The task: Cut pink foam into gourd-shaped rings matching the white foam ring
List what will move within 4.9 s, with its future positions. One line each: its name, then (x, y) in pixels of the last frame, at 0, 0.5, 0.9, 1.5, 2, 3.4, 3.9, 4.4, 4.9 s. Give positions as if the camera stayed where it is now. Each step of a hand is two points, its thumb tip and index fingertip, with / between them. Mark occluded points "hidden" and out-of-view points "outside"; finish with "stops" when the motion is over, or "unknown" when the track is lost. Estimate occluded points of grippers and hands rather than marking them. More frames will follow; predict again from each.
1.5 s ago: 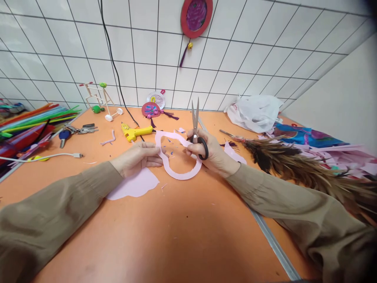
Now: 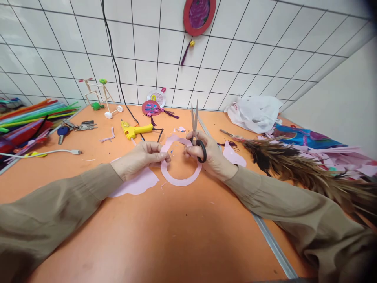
black-handled scissors: (195, 136) (198, 129) (198, 133) (194, 136) (199, 133) (188, 144) (200, 135) (202, 137) (192, 143)
pink foam gourd-shaped ring: (180, 161) (182, 164) (188, 173) (185, 174) (181, 178) (153, 170) (171, 146) (172, 143) (171, 139)
left hand: (172, 155)/(169, 158) (175, 155)/(168, 161) (180, 166)/(173, 169) (180, 160)/(173, 171) (171, 146)/(171, 164) (162, 141)/(162, 143) (130, 118)/(138, 123) (184, 163)/(183, 163) (174, 152)/(172, 156)
right hand: (186, 149)/(187, 140) (187, 148)/(192, 133) (187, 149)/(192, 136) (185, 147)/(188, 138) (189, 147)/(192, 135) (184, 162)/(183, 148) (189, 148)/(191, 135) (187, 148)/(193, 139) (176, 156)/(185, 146)

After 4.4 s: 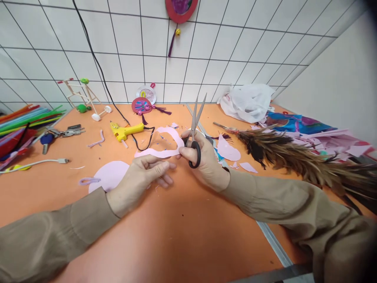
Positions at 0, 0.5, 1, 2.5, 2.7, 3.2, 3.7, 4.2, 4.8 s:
black-handled scissors: (193, 135) (183, 142) (182, 142) (176, 126) (174, 123) (177, 121) (188, 117) (172, 124) (174, 117)
pink foam gourd-shaped ring: (162, 144) (161, 140) (153, 135) (156, 129) (156, 124) (158, 121) (144, 125) (149, 129) (152, 123)
left hand: (175, 164)/(175, 164) (165, 153)/(163, 158) (151, 137)/(150, 144) (158, 138)/(155, 141) (151, 126)/(152, 140) (157, 137)/(157, 144) (142, 131)/(144, 134) (144, 133)/(143, 138) (156, 131)/(155, 137)
right hand: (177, 148)/(183, 137) (167, 157)/(176, 145) (177, 154)/(176, 145) (164, 127)/(162, 136) (162, 126)/(165, 130) (160, 127)/(169, 130) (174, 126)/(178, 120) (164, 140)/(162, 129) (163, 134)/(164, 122)

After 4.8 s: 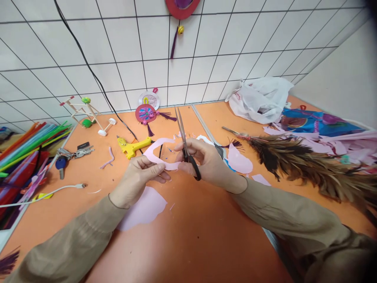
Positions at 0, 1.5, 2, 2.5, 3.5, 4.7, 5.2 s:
black-handled scissors: (186, 147) (178, 168) stops
pink foam gourd-shaped ring: (163, 154) (158, 153) (158, 153) (158, 153) (155, 155) (154, 161) (153, 161)
right hand: (176, 166)/(176, 152) (179, 182)/(177, 172) (175, 183)/(176, 174) (175, 183)/(180, 176) (175, 182)/(181, 177) (176, 180)/(188, 179) (176, 180)/(183, 180)

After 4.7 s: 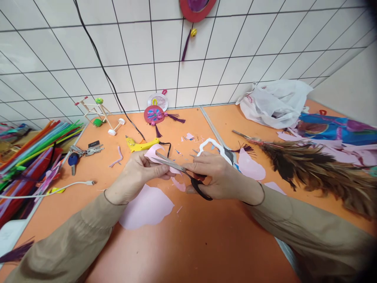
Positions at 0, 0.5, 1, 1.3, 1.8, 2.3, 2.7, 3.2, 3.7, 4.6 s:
left hand: (173, 167)/(176, 165) (173, 169)/(176, 165) (171, 166)/(173, 165) (173, 167)/(174, 167) (173, 167)/(173, 166) (173, 168)/(174, 167) (171, 166)/(173, 165) (168, 164)/(171, 163) (168, 164)/(170, 163) (168, 161)/(167, 162)
right hand: (185, 183)/(197, 182) (185, 182)/(193, 183) (183, 188)/(191, 182) (183, 187)/(193, 182) (183, 188)/(188, 180) stops

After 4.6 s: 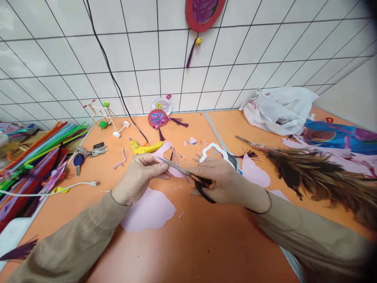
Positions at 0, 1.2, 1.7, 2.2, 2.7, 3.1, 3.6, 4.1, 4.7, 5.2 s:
black-handled scissors: (188, 174) (189, 174) (190, 174) (190, 174) (189, 174) (188, 174) (193, 176) (200, 165) (205, 148) (192, 168)
pink foam gourd-shaped ring: (168, 160) (169, 162) (170, 163) (169, 163) (169, 164) (170, 164) (168, 162) (164, 158) (176, 167) (171, 163)
left hand: (173, 165)/(171, 166) (170, 164)/(169, 164) (169, 163)/(167, 164) (170, 163)/(167, 164) (169, 164)/(165, 165) (170, 165)/(166, 166) (166, 159)/(164, 160) (165, 156)/(162, 160) (177, 167)/(175, 167) (172, 162)/(169, 165)
right hand: (187, 189)/(192, 184) (188, 185)/(191, 184) (187, 187)/(191, 183) (188, 188)/(190, 181) (188, 188)/(196, 185) (189, 188)/(196, 185) (196, 193)/(194, 187) (196, 180)/(191, 173) (199, 156)/(192, 147) (192, 184)/(188, 171)

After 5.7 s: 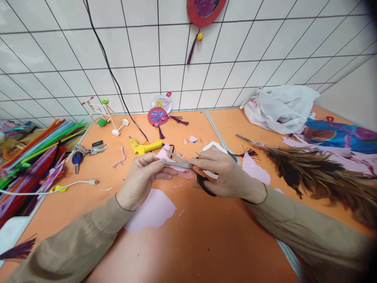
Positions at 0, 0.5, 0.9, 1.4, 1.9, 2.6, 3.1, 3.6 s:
black-handled scissors: (191, 167) (190, 166) (190, 167) (202, 178) (191, 182) (187, 177) (185, 177) (184, 176)
pink foam gourd-shaped ring: (172, 162) (170, 160) (170, 160) (166, 154) (171, 152) (187, 162) (189, 168) (188, 168)
left hand: (171, 160)/(170, 163) (172, 161)/(174, 161) (173, 162)/(174, 161) (159, 150)/(158, 151) (157, 152)/(157, 153) (173, 163)/(172, 172) (178, 170)/(177, 179) (178, 171)/(177, 180)
right hand: (193, 177)/(186, 166) (197, 172)/(186, 165) (199, 170)/(188, 165) (200, 197)/(192, 187) (187, 200)/(179, 189) (194, 199)/(198, 193) (189, 198)/(194, 191) (184, 196)/(187, 196)

